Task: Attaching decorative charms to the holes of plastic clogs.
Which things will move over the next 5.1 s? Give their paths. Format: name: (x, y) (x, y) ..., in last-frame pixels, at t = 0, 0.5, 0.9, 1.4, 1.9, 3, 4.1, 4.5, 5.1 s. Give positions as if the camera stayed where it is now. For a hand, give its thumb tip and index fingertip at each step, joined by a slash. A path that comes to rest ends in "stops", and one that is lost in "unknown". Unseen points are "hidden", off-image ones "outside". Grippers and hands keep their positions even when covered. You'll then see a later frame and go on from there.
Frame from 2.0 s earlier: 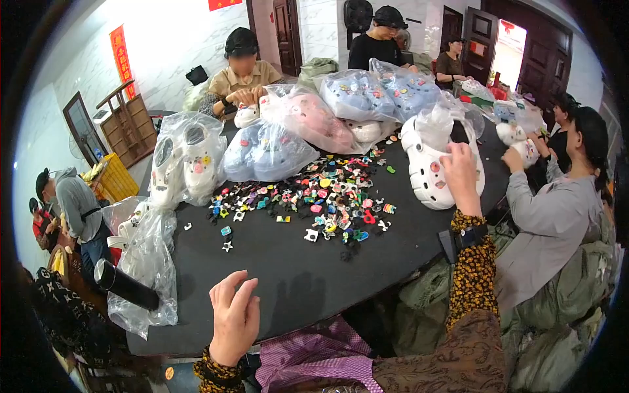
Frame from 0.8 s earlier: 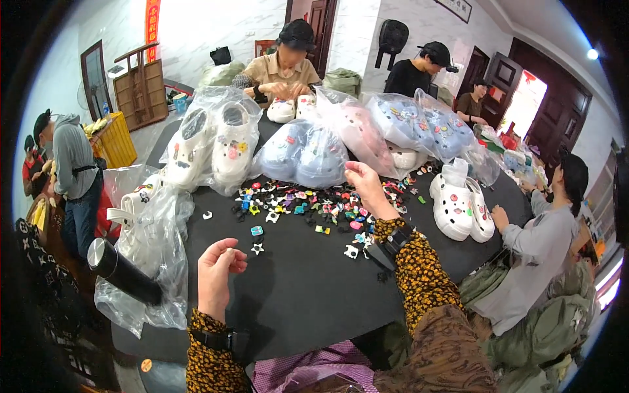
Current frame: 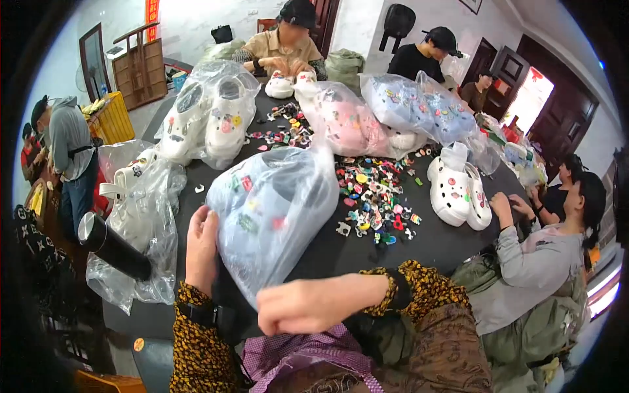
light blue clog with red bow and daisy charms: (277, 213) (273, 223) (274, 219) (273, 218) (271, 225) (268, 245) (258, 243) stops
light blue clog with green and rainbow charms: (258, 180) (258, 183) (254, 180) (253, 181) (254, 181) (270, 201) (269, 196) (269, 196) (263, 196)
clear plastic bag: (273, 211) (270, 217) (270, 213) (268, 209) (267, 215) (274, 240) stops
left hand: (212, 213)/(211, 206) (216, 216)/(208, 206) (274, 267)/(252, 227) (284, 297)/(283, 285) (275, 301)/(273, 266) (210, 288)/(198, 265) (236, 291)/(212, 257) (236, 290)/(211, 255) (232, 299)/(207, 264)
right hand: (281, 327)/(275, 326) (338, 176)/(351, 151) (334, 190)/(333, 185) (341, 174)/(352, 151) (345, 169)/(346, 169) (353, 255)/(345, 257) (302, 246)/(286, 238) (290, 247)/(275, 243) (300, 231)/(292, 219)

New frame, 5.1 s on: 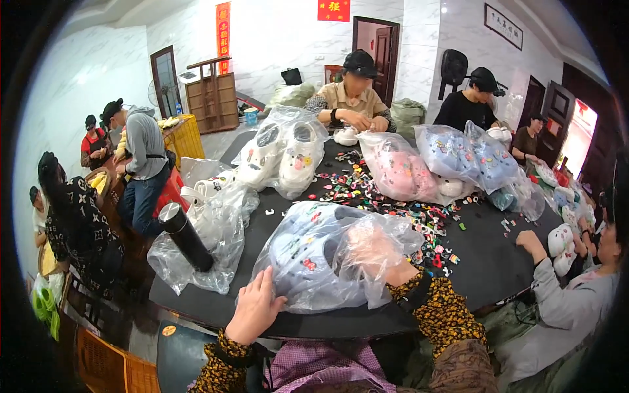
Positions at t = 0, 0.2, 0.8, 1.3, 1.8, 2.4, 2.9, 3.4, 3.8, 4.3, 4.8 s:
light blue clog with red bow and daisy charms: (314, 257) (321, 257) (343, 288) (377, 291) (408, 252) (403, 230) (334, 252) (321, 269) (320, 271) (305, 265) (303, 253)
light blue clog with green and rainbow charms: (324, 221) (330, 221) (340, 230) (374, 235) (417, 209) (426, 182) (357, 218) (345, 236) (355, 239) (367, 262) (362, 265)
clear plastic bag: (329, 257) (334, 257) (347, 273) (345, 265) (348, 269) (292, 244) (276, 282) (257, 231) stops
left hand: (279, 301)/(266, 267) (280, 301)/(269, 267) (265, 233)/(252, 213) (241, 204)/(248, 203) (307, 316)/(287, 260) (249, 269)/(250, 269) (288, 281)/(284, 259) (318, 306)/(318, 266) (321, 309)/(316, 294) (265, 272)/(286, 262) (318, 279)/(297, 268)
right hand: (350, 256)/(345, 245) (356, 253)/(351, 241) (386, 266)/(383, 255) (415, 263)/(412, 250) (437, 241)/(438, 230) (434, 229)/(441, 219) (363, 251)/(369, 243) (374, 261)/(371, 254) (379, 272)/(379, 259) (339, 312)/(346, 294) (319, 333)/(320, 308)

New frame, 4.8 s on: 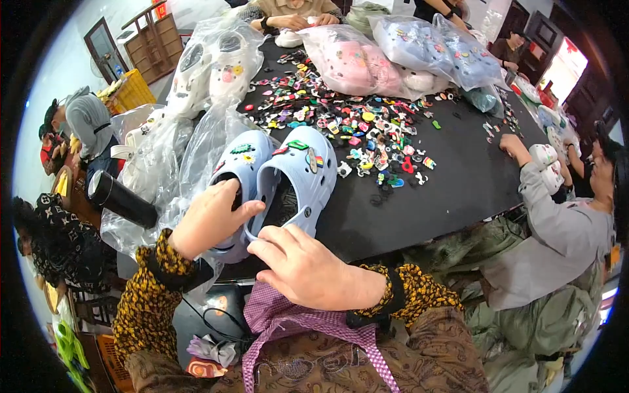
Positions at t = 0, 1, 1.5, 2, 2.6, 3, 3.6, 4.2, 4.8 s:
light blue clog with red bow and daisy charms: (239, 177) (242, 159) stops
light blue clog with green and rainbow charms: (295, 184) (271, 198) (279, 190) (279, 192) (277, 194) (271, 195) stops
red, orange and blue charm: hidden hidden hidden hidden (378, 189) (288, 187) (271, 192) stops
left hand: (258, 206)/(233, 197) (235, 193)/(227, 170) (270, 208)/(257, 190) (268, 208)/(248, 217) (271, 207)/(250, 217) (277, 208)/(259, 216) (278, 208)/(261, 215) (279, 207)/(262, 214) (279, 206)/(265, 206)
right hand: (265, 276)/(256, 247) (366, 201)/(364, 191) (369, 134)/(363, 129) (379, 164)/(377, 162) (379, 199)/(379, 190) (308, 185)/(300, 181) (295, 194)/(296, 187) (297, 199)/(296, 189) (300, 198)/(299, 191)

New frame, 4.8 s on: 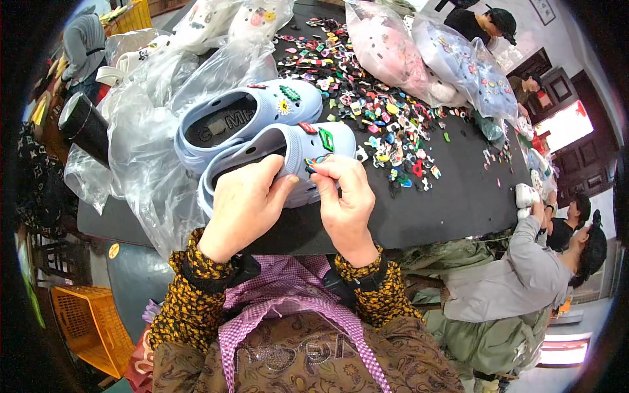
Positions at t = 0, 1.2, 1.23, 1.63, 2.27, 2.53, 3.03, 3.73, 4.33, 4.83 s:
light blue clog with red bow and daisy charms: (248, 116) (248, 116) (248, 116) (248, 116) (248, 116) (248, 116) (265, 115) (268, 114) (263, 113) (262, 113)
light blue clog with green and rainbow charms: (280, 164) (281, 160) (280, 161) (282, 160) (281, 182) (279, 180) (277, 186) stops
red, orange and blue charm: (313, 166) (302, 165) (302, 164) (294, 196) stops
small dark charm: hidden hidden hidden hidden hidden hidden hidden (367, 116) (303, 98) (304, 96)
left hand: (292, 180)/(275, 176) (289, 185)/(276, 181) (288, 185)/(276, 181) (286, 184)/(271, 182) (245, 129)/(230, 103) (261, 129)/(248, 113) (263, 139)/(253, 138) (267, 143)/(259, 145) (273, 142)/(266, 141) (273, 143)/(267, 138)
right hand: (316, 175)/(320, 167) (318, 201)/(308, 171) (316, 200)/(306, 170) (328, 194)/(317, 172) (406, 127)/(403, 118) (388, 135)/(383, 129) (362, 122)/(355, 117) (365, 120)/(370, 113) (302, 106)/(303, 93) (312, 102)/(311, 95)

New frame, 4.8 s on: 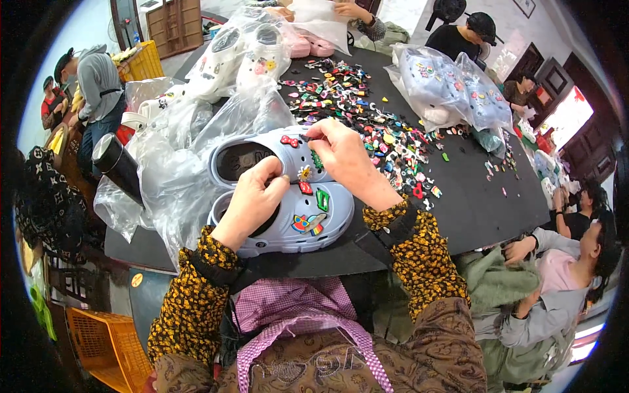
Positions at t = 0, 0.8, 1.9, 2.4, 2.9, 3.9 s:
light blue clog with red bow and daisy charms: (272, 155) (272, 156) (268, 161) (266, 161) (264, 161) (254, 165)
small dark charm: (306, 139) (301, 140) (296, 147) (293, 148) (292, 147) hidden
left hand: (283, 181)/(278, 176) (283, 181)/(278, 177) (285, 180)/(275, 178) (283, 181)/(275, 180) (282, 183)/(280, 180) (347, 212)/(345, 198)
right hand: (313, 143)/(312, 137) (311, 146)/(311, 140) (310, 156)/(302, 154) (309, 158)/(301, 157) (306, 159)/(299, 158) (374, 180)/(365, 178)

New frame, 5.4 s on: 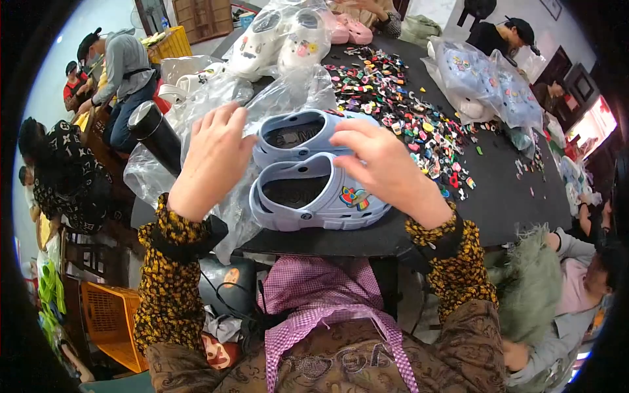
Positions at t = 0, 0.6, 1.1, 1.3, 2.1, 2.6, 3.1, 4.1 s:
light blue clog with red bow and daisy charms: (310, 136) (311, 134) (381, 121) (393, 135) (404, 136) stops
light blue clog with green and rainbow charms: (319, 194) (320, 190) (378, 181) (387, 186) (430, 184) stops
clear plastic bag: (258, 123) (258, 129) (270, 123) (276, 106) (334, 165) (314, 170) (349, 161) (333, 145)
left hand: (255, 140)/(252, 110) (247, 197)/(236, 157) (229, 153)/(229, 152) (212, 129)/(213, 116) (315, 188)/(322, 129) (305, 202)/(304, 154) (338, 162)/(344, 134) (330, 155)/(322, 116)
right hand: (341, 161)/(341, 143) (323, 152)/(319, 143) (395, 144)/(389, 135) (398, 152)/(394, 144) (348, 160)/(345, 129) (326, 191)/(317, 156) (362, 200)/(373, 167) (345, 197)/(351, 164)

